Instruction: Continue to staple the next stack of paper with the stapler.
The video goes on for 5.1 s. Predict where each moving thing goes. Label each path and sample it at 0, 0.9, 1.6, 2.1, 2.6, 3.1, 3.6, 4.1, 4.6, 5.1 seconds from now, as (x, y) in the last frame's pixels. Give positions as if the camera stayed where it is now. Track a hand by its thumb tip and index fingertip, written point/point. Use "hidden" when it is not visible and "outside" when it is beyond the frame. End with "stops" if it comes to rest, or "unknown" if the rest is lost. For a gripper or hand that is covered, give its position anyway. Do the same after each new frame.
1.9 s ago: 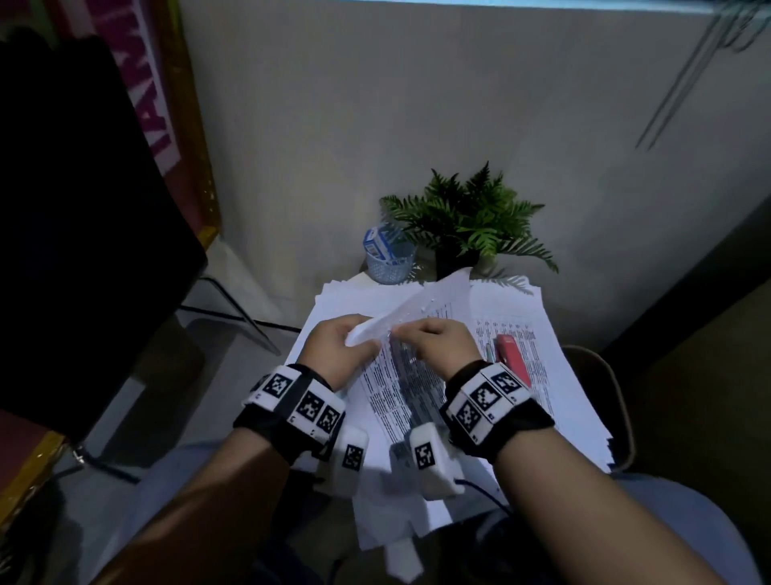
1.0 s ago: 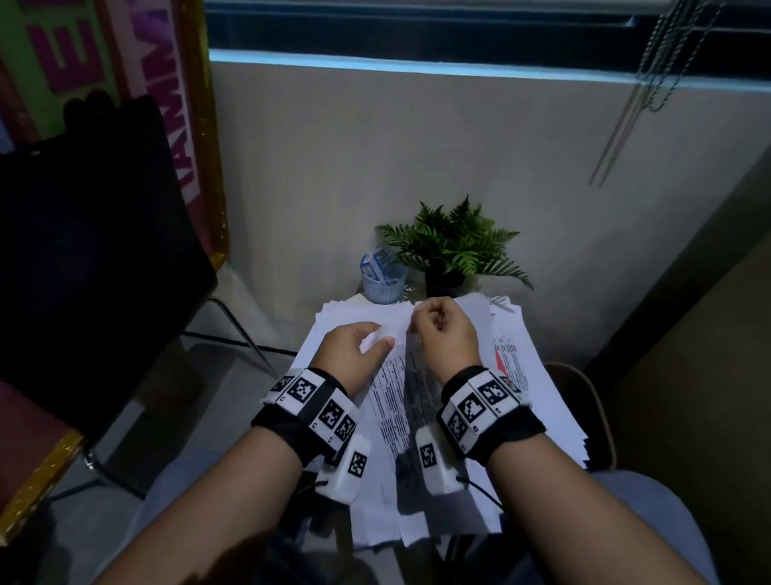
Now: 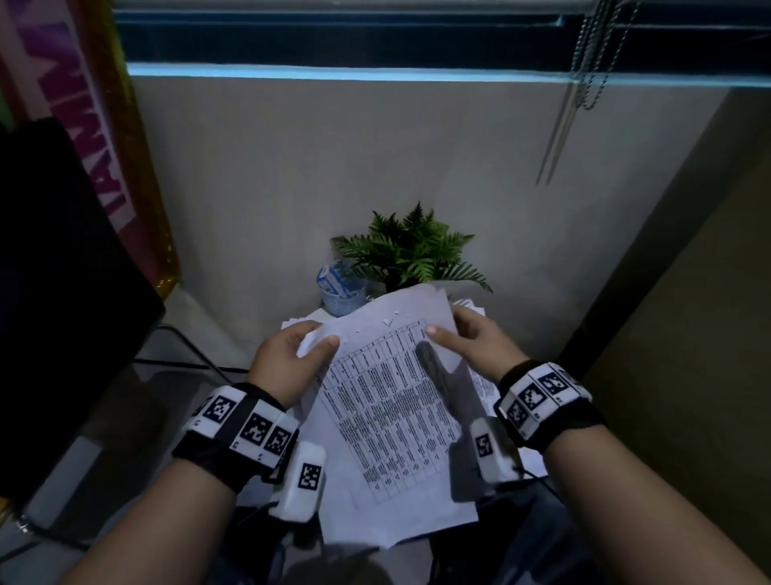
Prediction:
stack of printed sheets marked HR: (388, 413) (349, 438) (351, 440) (347, 435) (348, 443) (355, 439) (362, 421) (341, 358) (329, 312) (324, 324)
left hand: (335, 337)/(335, 331) (326, 354)/(326, 348) (329, 357)/(323, 345) (321, 359)/(322, 350) (328, 361)/(326, 344) (316, 352)/(304, 334) (319, 342)/(309, 325) (268, 275)/(256, 269) (271, 318)/(240, 294) (259, 274)/(265, 264)
right hand: (425, 327)/(428, 319) (340, 351)/(347, 356) (337, 354)/(346, 358) (340, 355)/(339, 359) (347, 353)/(349, 357) (437, 333)/(440, 336) (544, 314)/(533, 309) (396, 313)/(396, 306) (397, 295)/(402, 267) (393, 283)/(440, 206)

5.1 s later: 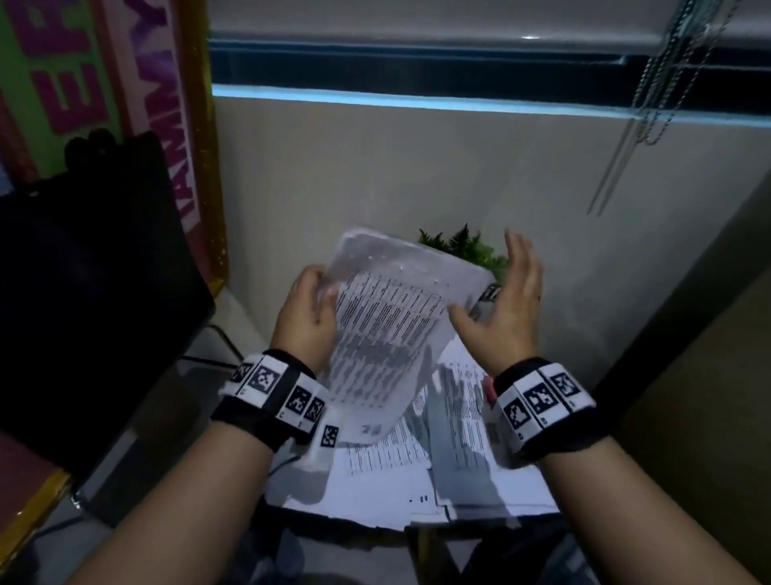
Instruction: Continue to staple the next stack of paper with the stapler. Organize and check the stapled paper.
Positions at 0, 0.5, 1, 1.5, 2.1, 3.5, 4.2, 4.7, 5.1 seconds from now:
red stapler: (489, 390) (489, 390) hidden hidden (495, 399) (458, 328) (448, 372) (517, 401) (527, 389)
stack of printed sheets marked HR: (383, 335) (378, 341) (388, 376) (376, 395) (375, 414) (369, 426) (379, 350) (482, 412) (482, 412)
stack of printed sheets marked HR: (373, 456) (373, 456) (373, 456) (373, 456) (373, 456) (373, 456) (373, 456) (373, 456) (409, 330)
left hand: (328, 283)/(333, 275) (291, 336)/(211, 309) (296, 370)/(285, 359) (366, 337)/(349, 289) (395, 356)/(408, 339) (412, 370)/(427, 344) (331, 294)/(324, 294) (345, 400)/(327, 397) (355, 401)/(302, 389)
right hand: (452, 301)/(505, 231) (466, 314)/(474, 318) (466, 359)/(475, 352) (458, 354)/(452, 350) (473, 409)/(507, 393) (444, 306)/(442, 328) (440, 340)/(424, 366) (496, 388)/(503, 402) (505, 371)/(512, 389)

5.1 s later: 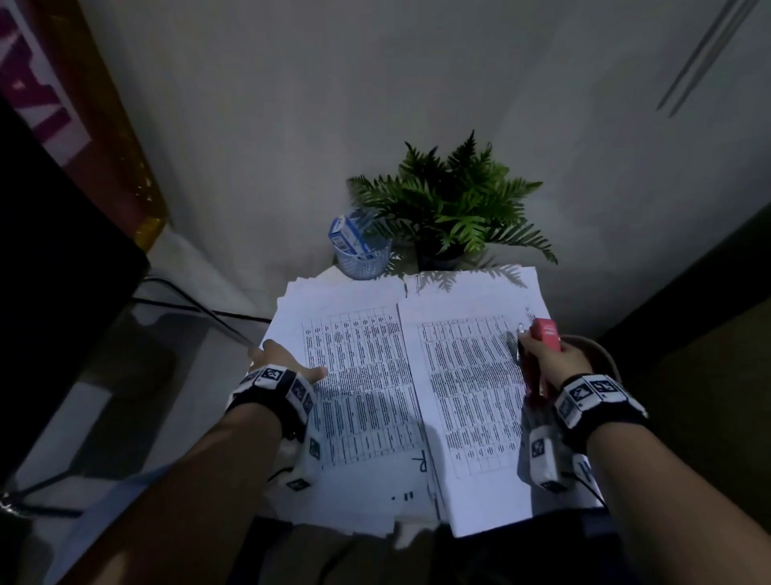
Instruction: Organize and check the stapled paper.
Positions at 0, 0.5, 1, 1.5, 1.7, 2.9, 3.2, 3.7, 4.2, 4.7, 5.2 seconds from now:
red stapler: (541, 355) (553, 353) (502, 359) (467, 402) (488, 374) (369, 339) (366, 335) (370, 336) (354, 360) (330, 356) (334, 355)
stack of printed sheets marked HR: (355, 388) (339, 387) (307, 429) outside outside (327, 409) (323, 407) (334, 410) (311, 437) (280, 444) (283, 446)
left hand: (331, 371)/(267, 356) (301, 373)/(251, 347) (259, 337)/(262, 319) (262, 379)/(262, 354) (298, 405)/(292, 398) (363, 384)/(353, 336) (364, 384)/(352, 336) (364, 386)/(352, 337) (321, 388)/(317, 353) stops
right hand: (515, 333)/(522, 352) (532, 331)/(534, 341) (490, 324)/(490, 351) (444, 351)/(439, 391) (461, 326)/(463, 363) (367, 343)/(383, 329) (362, 340)/(380, 329) (366, 338)/(383, 330) (350, 369)/(366, 355) (326, 362)/(347, 349) (331, 364)/(348, 351)

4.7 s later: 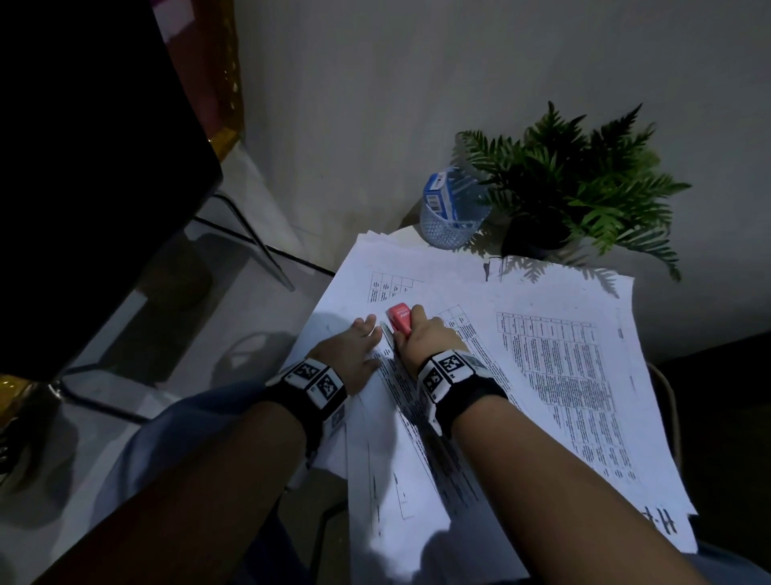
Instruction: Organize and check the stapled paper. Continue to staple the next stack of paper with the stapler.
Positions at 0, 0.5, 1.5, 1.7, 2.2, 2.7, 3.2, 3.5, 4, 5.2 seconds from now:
red stapler: (401, 322) (404, 322) (577, 359) (594, 378) (689, 484) stops
stack of printed sheets marked HR: (422, 428) (424, 431) (448, 413) (445, 404) (466, 442) (479, 465) (499, 478) (477, 515) (494, 451) (480, 480)
left hand: (381, 353)/(382, 320) (382, 355)/(384, 319) (372, 324)/(359, 293) (378, 309)/(378, 287) (414, 355)/(422, 348) (417, 371)/(431, 345) (494, 354)/(486, 336) (471, 359)/(460, 342) (432, 330)/(426, 318) (446, 401)/(451, 387)
right hand: (395, 327)/(415, 319) (398, 331)/(416, 320) (557, 362)/(597, 359) (539, 328)/(549, 328) (522, 325)/(516, 327) (534, 339)/(524, 358) (522, 367)/(533, 386) (541, 360)/(542, 369) outside (456, 449)/(456, 460)

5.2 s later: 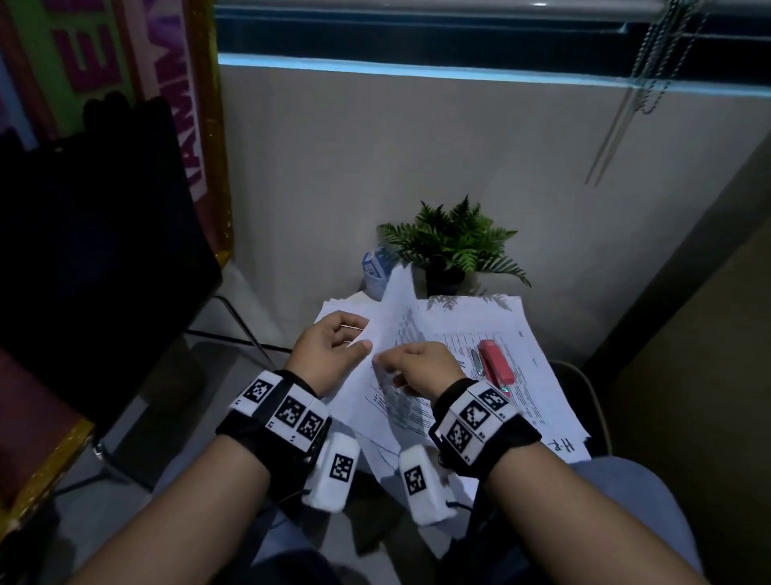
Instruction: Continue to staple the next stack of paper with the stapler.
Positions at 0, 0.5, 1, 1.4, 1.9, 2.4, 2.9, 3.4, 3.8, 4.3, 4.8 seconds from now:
stack of printed sheets marked HR: (395, 380) (406, 368) (399, 369) (400, 373) (398, 402) (410, 352) (396, 335) (389, 288) (398, 294) (389, 323) (373, 309)
left hand: (370, 343)/(368, 330) (378, 337)/(374, 328) (375, 331)/(370, 324) (379, 333)/(375, 320) (364, 340)/(360, 328) (358, 311)/(355, 304) (362, 292)/(365, 294) (328, 248)/(339, 233) (323, 292)/(314, 276) (334, 295)/(314, 280) (336, 274)/(349, 260)
right hand: (379, 365)/(379, 370) (377, 351)/(380, 358) (385, 345)/(386, 349) (386, 345)/(390, 349) (418, 315)/(420, 322) (569, 312)/(573, 316) (484, 300)/(487, 281) (432, 272)/(441, 248) (456, 276)/(455, 257) (445, 285)/(460, 267) (418, 277)/(456, 198)

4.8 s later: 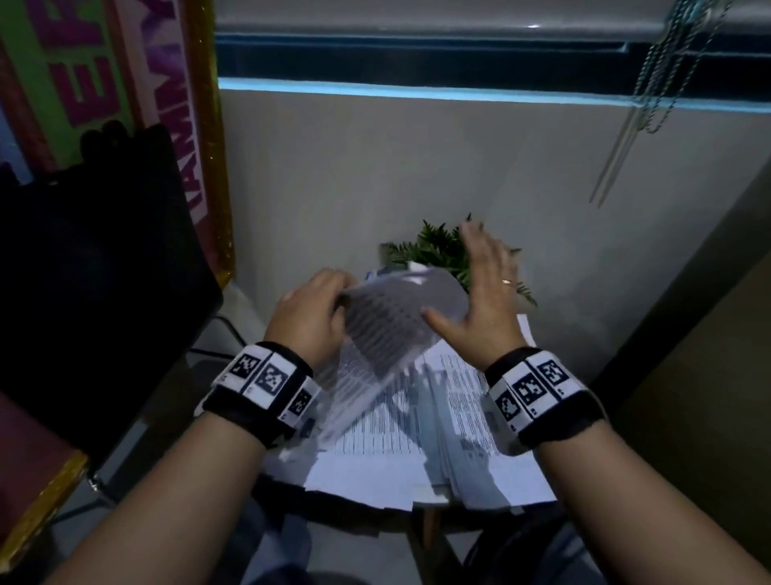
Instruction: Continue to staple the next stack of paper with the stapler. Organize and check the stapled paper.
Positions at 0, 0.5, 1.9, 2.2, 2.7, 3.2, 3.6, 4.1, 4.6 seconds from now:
red stapler: (503, 386) (503, 386) (503, 386) (503, 386) (503, 386) (498, 364) (480, 287) (450, 315) (494, 309)
stack of printed sheets marked HR: (376, 338) (384, 355) (384, 387) (385, 412) (381, 416) (375, 427) (373, 430) (366, 431) (377, 389)
left hand: (338, 303)/(351, 287) (307, 343)/(237, 306) (298, 341)/(264, 312) (413, 347)/(417, 321) (410, 347)/(417, 339) (407, 351)/(413, 342) (414, 353)/(420, 345) (419, 353)/(426, 343) (371, 325)/(367, 322)
right hand: (422, 305)/(461, 225) (480, 321)/(483, 313) (469, 351)/(467, 345) (447, 368)/(441, 363) (465, 341)/(469, 351) (492, 362)/(512, 364) (470, 270)/(483, 268) (443, 295)/(447, 299) (504, 283)/(487, 297)

